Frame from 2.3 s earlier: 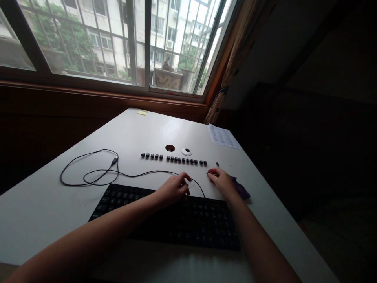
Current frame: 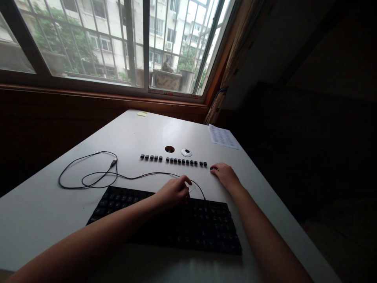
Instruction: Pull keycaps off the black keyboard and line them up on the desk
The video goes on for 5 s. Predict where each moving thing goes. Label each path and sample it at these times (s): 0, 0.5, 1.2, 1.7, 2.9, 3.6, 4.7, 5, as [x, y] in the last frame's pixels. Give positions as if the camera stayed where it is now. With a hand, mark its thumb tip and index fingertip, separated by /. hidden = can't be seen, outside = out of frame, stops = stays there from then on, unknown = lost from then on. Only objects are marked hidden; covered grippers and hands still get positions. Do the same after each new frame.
right hand: [212, 171]/[210, 169] [211, 166]/[208, 164] [210, 167]/[208, 163] [210, 166]/[208, 164] [203, 166]/[201, 163] [198, 166]/[196, 161] [203, 167]/[201, 162] [202, 166]/[200, 163]

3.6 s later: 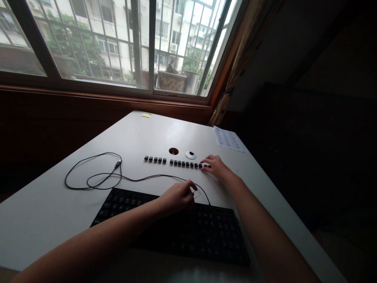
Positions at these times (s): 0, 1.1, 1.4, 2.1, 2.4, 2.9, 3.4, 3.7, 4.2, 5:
right hand: [202, 169]/[200, 164] [207, 170]/[205, 164] [207, 169]/[204, 166] [210, 169]/[208, 164] [215, 170]/[213, 166] [215, 169]/[212, 167] [215, 169]/[211, 167] [215, 169]/[211, 167] [215, 169]/[211, 164] [225, 186]/[220, 181]

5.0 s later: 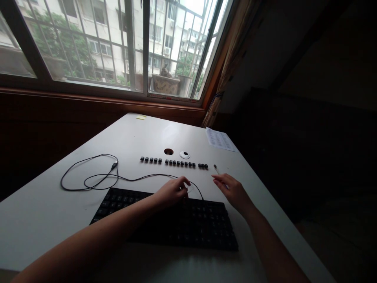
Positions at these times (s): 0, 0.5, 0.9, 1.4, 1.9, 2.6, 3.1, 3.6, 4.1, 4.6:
black keyboard: [166, 218] [166, 218] [166, 218] [166, 218] [159, 217] [171, 218] [174, 220] stops
wire keycap puller with black handle: [184, 197] [175, 194] [158, 194] [147, 202] [194, 210] [208, 211] [199, 199] [128, 186] [124, 189] [127, 189]
left hand: [188, 190]/[192, 187] [187, 185]/[189, 183] [167, 182]/[163, 176] [149, 189]/[142, 188] [114, 206]/[123, 197] [125, 235]/[137, 200] [113, 186]/[120, 185] [121, 190]/[123, 190] [124, 190]/[126, 189] [124, 191]/[128, 189]
right hand: [216, 182]/[211, 177] [218, 212]/[212, 207] [178, 214]/[172, 206] [152, 222]/[142, 213] [196, 215]/[191, 213] [200, 211]/[198, 209] [193, 201]/[192, 199] [123, 190]/[126, 194] [120, 197]/[121, 196] [125, 192]/[123, 195]

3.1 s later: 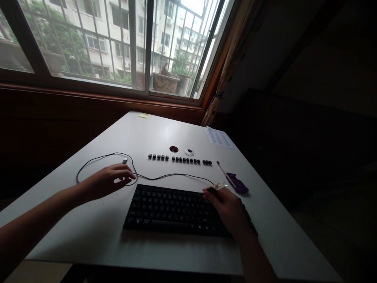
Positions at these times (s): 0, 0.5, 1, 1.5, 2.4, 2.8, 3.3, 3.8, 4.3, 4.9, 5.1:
wire keycap puller with black handle: [212, 191] [145, 181] [140, 184] [143, 184] [158, 172] [159, 171] [159, 171] [161, 170] [163, 169] stops
black keycap: hidden hidden hidden [137, 190] [145, 182] [145, 181] [146, 181] [147, 180] [148, 178] [143, 171] [139, 166]
left hand: [130, 181]/[136, 180] [136, 186]/[137, 185] [138, 185]/[140, 184] [138, 186]/[141, 184] [143, 182]/[147, 178] [144, 185]/[146, 180] [144, 184]/[148, 180] [144, 183]/[146, 176] [144, 181]/[148, 177] [144, 173]/[146, 169] [143, 168]/[144, 165]
right hand: [207, 193]/[205, 191] [140, 185]/[143, 188] [137, 191]/[138, 191] [141, 187]/[140, 189] [150, 174]/[152, 175] [151, 174]/[152, 175] [152, 174]/[153, 175] [154, 171]/[155, 174] [157, 170]/[157, 173] stops

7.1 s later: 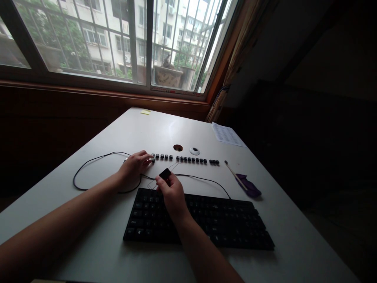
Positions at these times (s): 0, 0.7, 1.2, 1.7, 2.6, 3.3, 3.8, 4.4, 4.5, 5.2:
wire keycap puller with black handle: [165, 174] [164, 175] [164, 175] [164, 175] [150, 188] [148, 192] [151, 191] [159, 180] stops
left hand: [152, 161]/[155, 159] [152, 161]/[155, 161] [152, 160]/[154, 160] [152, 160]/[154, 160] [135, 173]/[142, 174] [143, 200]/[140, 199] [144, 199]/[141, 199] [146, 195]/[149, 188] stops
right hand: [158, 177]/[158, 180] [157, 177]/[158, 181] [157, 177]/[158, 181] [157, 178]/[158, 181] [146, 193]/[150, 196] [148, 197]/[148, 201] [150, 195]/[148, 197] [153, 184]/[153, 185] [152, 184]/[153, 182] [155, 186]/[155, 178]

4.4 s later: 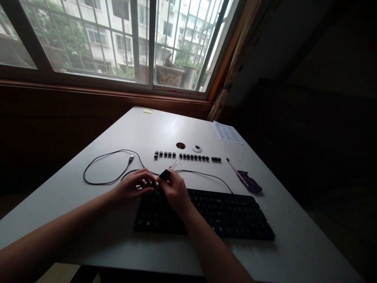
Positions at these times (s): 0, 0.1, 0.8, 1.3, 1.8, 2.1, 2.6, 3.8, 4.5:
wire keycap puller with black handle: [165, 175] [165, 174] [167, 173] [168, 172] [169, 172] [169, 172] [171, 170] [172, 170] [178, 172]
black keycap: [155, 186] [155, 186] [155, 187] [156, 188] [156, 188] [157, 188] [155, 182] [148, 177] [149, 180]
left hand: [152, 189]/[155, 183] [152, 189]/[155, 182] [153, 191]/[155, 184] [153, 190]/[158, 187] [153, 190]/[156, 186] [153, 193]/[156, 188] [153, 187]/[153, 182] [151, 182]/[149, 177] [151, 184]/[150, 179]
right hand: [159, 179]/[159, 180] [158, 179]/[159, 177] [161, 181]/[161, 174] [162, 179]/[162, 172] [164, 179]/[164, 171] [164, 179]/[164, 171] [165, 175]/[167, 169] [167, 174]/[168, 171] [174, 176]/[172, 170]

